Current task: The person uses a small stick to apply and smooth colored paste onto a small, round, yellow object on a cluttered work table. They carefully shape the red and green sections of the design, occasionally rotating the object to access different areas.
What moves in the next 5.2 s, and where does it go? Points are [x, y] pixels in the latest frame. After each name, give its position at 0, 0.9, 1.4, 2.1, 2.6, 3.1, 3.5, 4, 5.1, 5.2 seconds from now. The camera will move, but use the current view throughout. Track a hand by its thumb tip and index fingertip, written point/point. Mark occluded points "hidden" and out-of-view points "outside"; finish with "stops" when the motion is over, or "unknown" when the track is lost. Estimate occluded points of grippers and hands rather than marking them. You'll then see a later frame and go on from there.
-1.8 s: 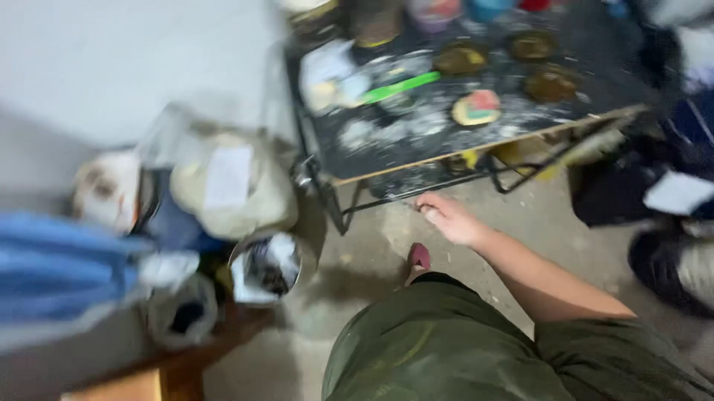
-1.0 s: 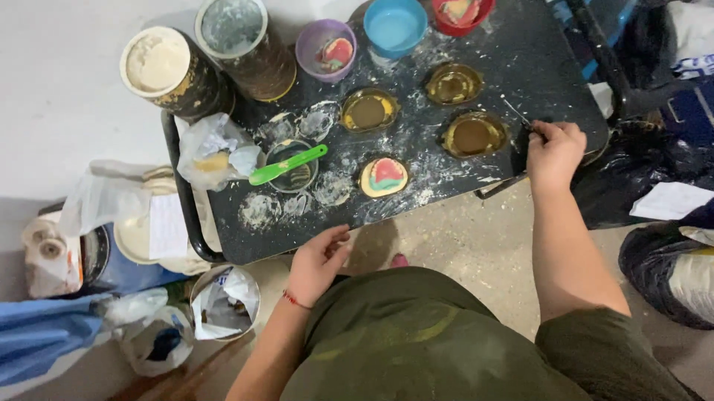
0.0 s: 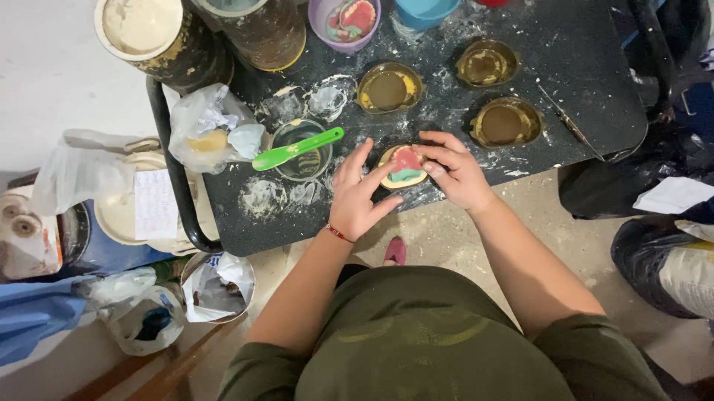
left hand: [401, 198]/[396, 163] [399, 197]/[381, 153] [401, 198]/[393, 163] [399, 197]/[393, 165] [399, 197]/[393, 164] [419, 225]/[353, 162] [415, 222]/[378, 122] [389, 194]/[362, 132] [392, 193]/[389, 178] [392, 192]/[390, 177]
right hand: [422, 163]/[414, 149] [433, 155]/[425, 141] [422, 165]/[417, 149] [421, 166]/[417, 150] [421, 166]/[417, 149] [444, 157]/[435, 127] [450, 168]/[445, 147] [433, 153]/[428, 132] [410, 169]/[411, 152] [409, 169]/[410, 152]

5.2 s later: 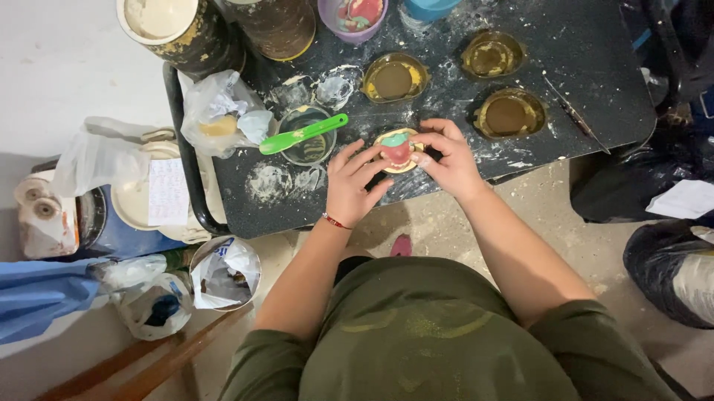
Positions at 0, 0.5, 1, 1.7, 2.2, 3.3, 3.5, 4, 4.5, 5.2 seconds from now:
thin metal spatula knife: [577, 116] [577, 116] [577, 116] [577, 116] [577, 116] [478, 150] [461, 150] [449, 146] [449, 154] [449, 181]
left hand: [393, 177]/[391, 162] [392, 178]/[391, 163] [396, 183]/[390, 160] [394, 179]/[392, 162] [394, 179]/[393, 162] [398, 183]/[396, 161] [396, 181]/[388, 150] [390, 180]/[378, 142] stops
right hand: [410, 155]/[412, 139] [410, 157]/[412, 140] [413, 155]/[415, 136] [409, 155]/[411, 138] [409, 155]/[411, 138] [480, 157]/[480, 150] [457, 155]/[457, 146] [445, 151]/[438, 140] [449, 159]/[440, 149] [441, 185]/[433, 175]

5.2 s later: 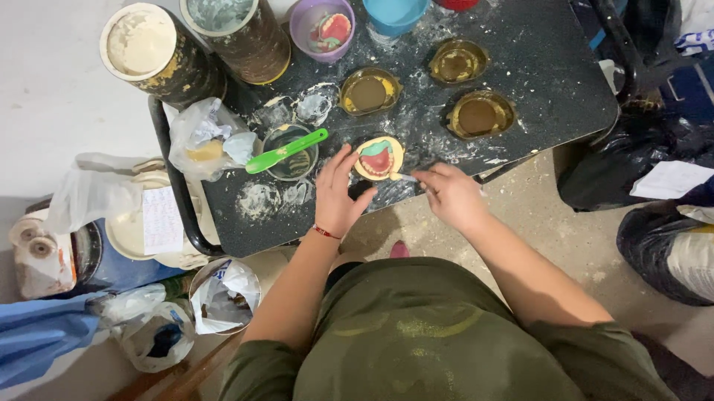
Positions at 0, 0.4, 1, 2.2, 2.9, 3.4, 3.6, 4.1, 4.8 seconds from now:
thin metal spatula knife: [431, 183] [374, 175] [348, 153] [428, 182] [334, 160] [424, 119] [428, 135] [428, 143] [405, 156]
left hand: [374, 189]/[356, 154] [314, 183]/[265, 133] [319, 166]/[279, 111] [385, 183]/[361, 131] [318, 180]/[271, 115] [345, 181]/[314, 133] [383, 195]/[354, 144] [368, 188]/[350, 145] [366, 187]/[369, 174]
right hand: [423, 187]/[414, 178] [375, 175]/[363, 166] [360, 156]/[362, 158] [423, 189]/[416, 177] [343, 166]/[332, 161] [417, 130]/[419, 129] [428, 134]/[422, 143] [414, 146]/[414, 155] [388, 162]/[390, 149]

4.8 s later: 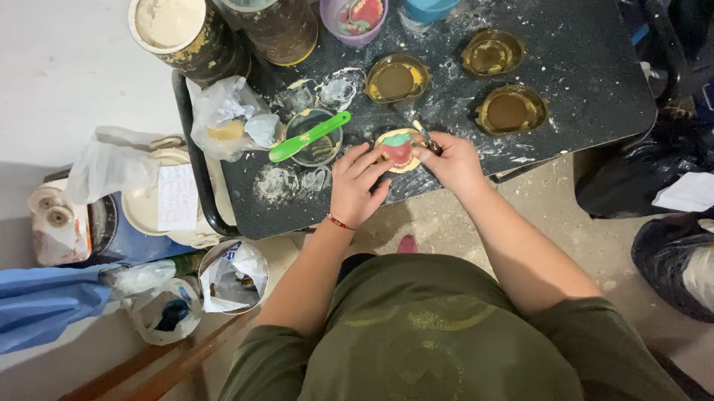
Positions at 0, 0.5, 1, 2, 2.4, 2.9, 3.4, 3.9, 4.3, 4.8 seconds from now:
thin metal spatula knife: [433, 146] [432, 148] [432, 148] [451, 146] [450, 155] [445, 172] [400, 167] [372, 159] [429, 194] [421, 184]
left hand: [388, 176]/[393, 163] [385, 174]/[393, 164] [382, 173]/[393, 165] [382, 174]/[397, 162] [378, 174]/[396, 163] [378, 176]/[395, 164] [330, 168]/[313, 126] [334, 156]/[308, 92] [352, 225]/[363, 199] [352, 221]/[358, 207]
right hand: [413, 152]/[416, 138] [416, 152]/[416, 142] [413, 154]/[413, 142] [449, 153]/[445, 143] [449, 161]/[443, 152] [442, 180]/[436, 171] [396, 174]/[391, 164] [378, 166]/[371, 157] [425, 205]/[426, 187] [417, 190]/[416, 179]

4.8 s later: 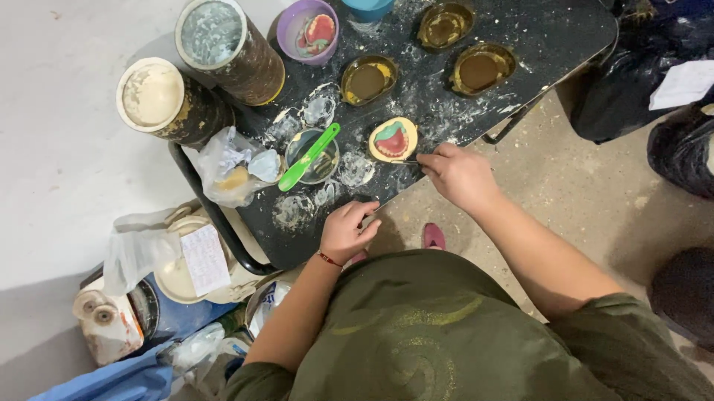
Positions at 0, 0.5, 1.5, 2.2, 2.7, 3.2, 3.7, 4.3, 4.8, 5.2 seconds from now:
thin metal spatula knife: [428, 164] [435, 157] hidden [426, 137] [434, 154] [446, 158] [436, 157] [443, 150] [448, 138] [446, 140]
left hand: [377, 221]/[378, 206] [377, 221]/[378, 208] [328, 178]/[295, 127] [364, 205]/[348, 172] [377, 221]/[370, 198] stops
right hand: [426, 171]/[421, 161] [437, 165]/[433, 155] [348, 143]/[349, 150] [427, 139]/[421, 132] [432, 157]/[430, 152] [445, 161]/[441, 156] [434, 159]/[431, 154] [442, 155]/[438, 150] [447, 143]/[444, 136] [445, 149]/[442, 139]

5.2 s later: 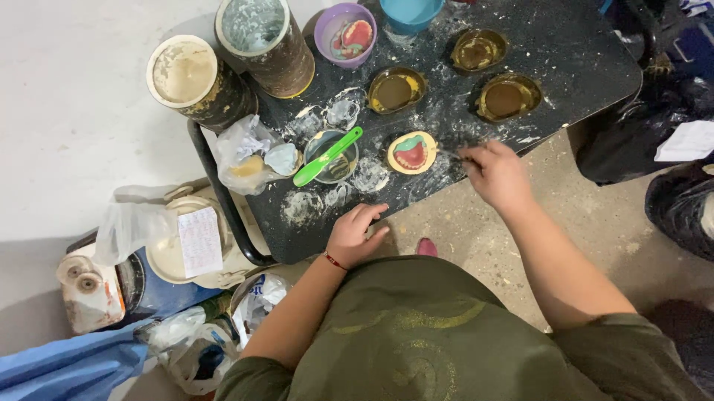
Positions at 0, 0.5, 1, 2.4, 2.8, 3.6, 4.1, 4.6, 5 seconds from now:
thin metal spatula knife: [466, 158] [449, 181] [460, 173] [442, 151] [441, 150] [460, 144] [459, 169] [460, 179] [459, 189]
left hand: [386, 227]/[386, 208] [386, 228]/[385, 209] [383, 228]/[385, 208] [407, 190]/[406, 164] [406, 190]/[406, 164] [408, 193]/[408, 162] [408, 192]/[404, 158] [411, 180]/[400, 124] [426, 193]/[406, 134]
right hand: [464, 167]/[462, 156] [447, 184]/[445, 179] [455, 176]/[453, 169] [427, 157]/[428, 142] [427, 157]/[429, 142] [460, 147]/[453, 136] [459, 177]/[452, 167] [456, 186]/[450, 175] [457, 193]/[452, 182]

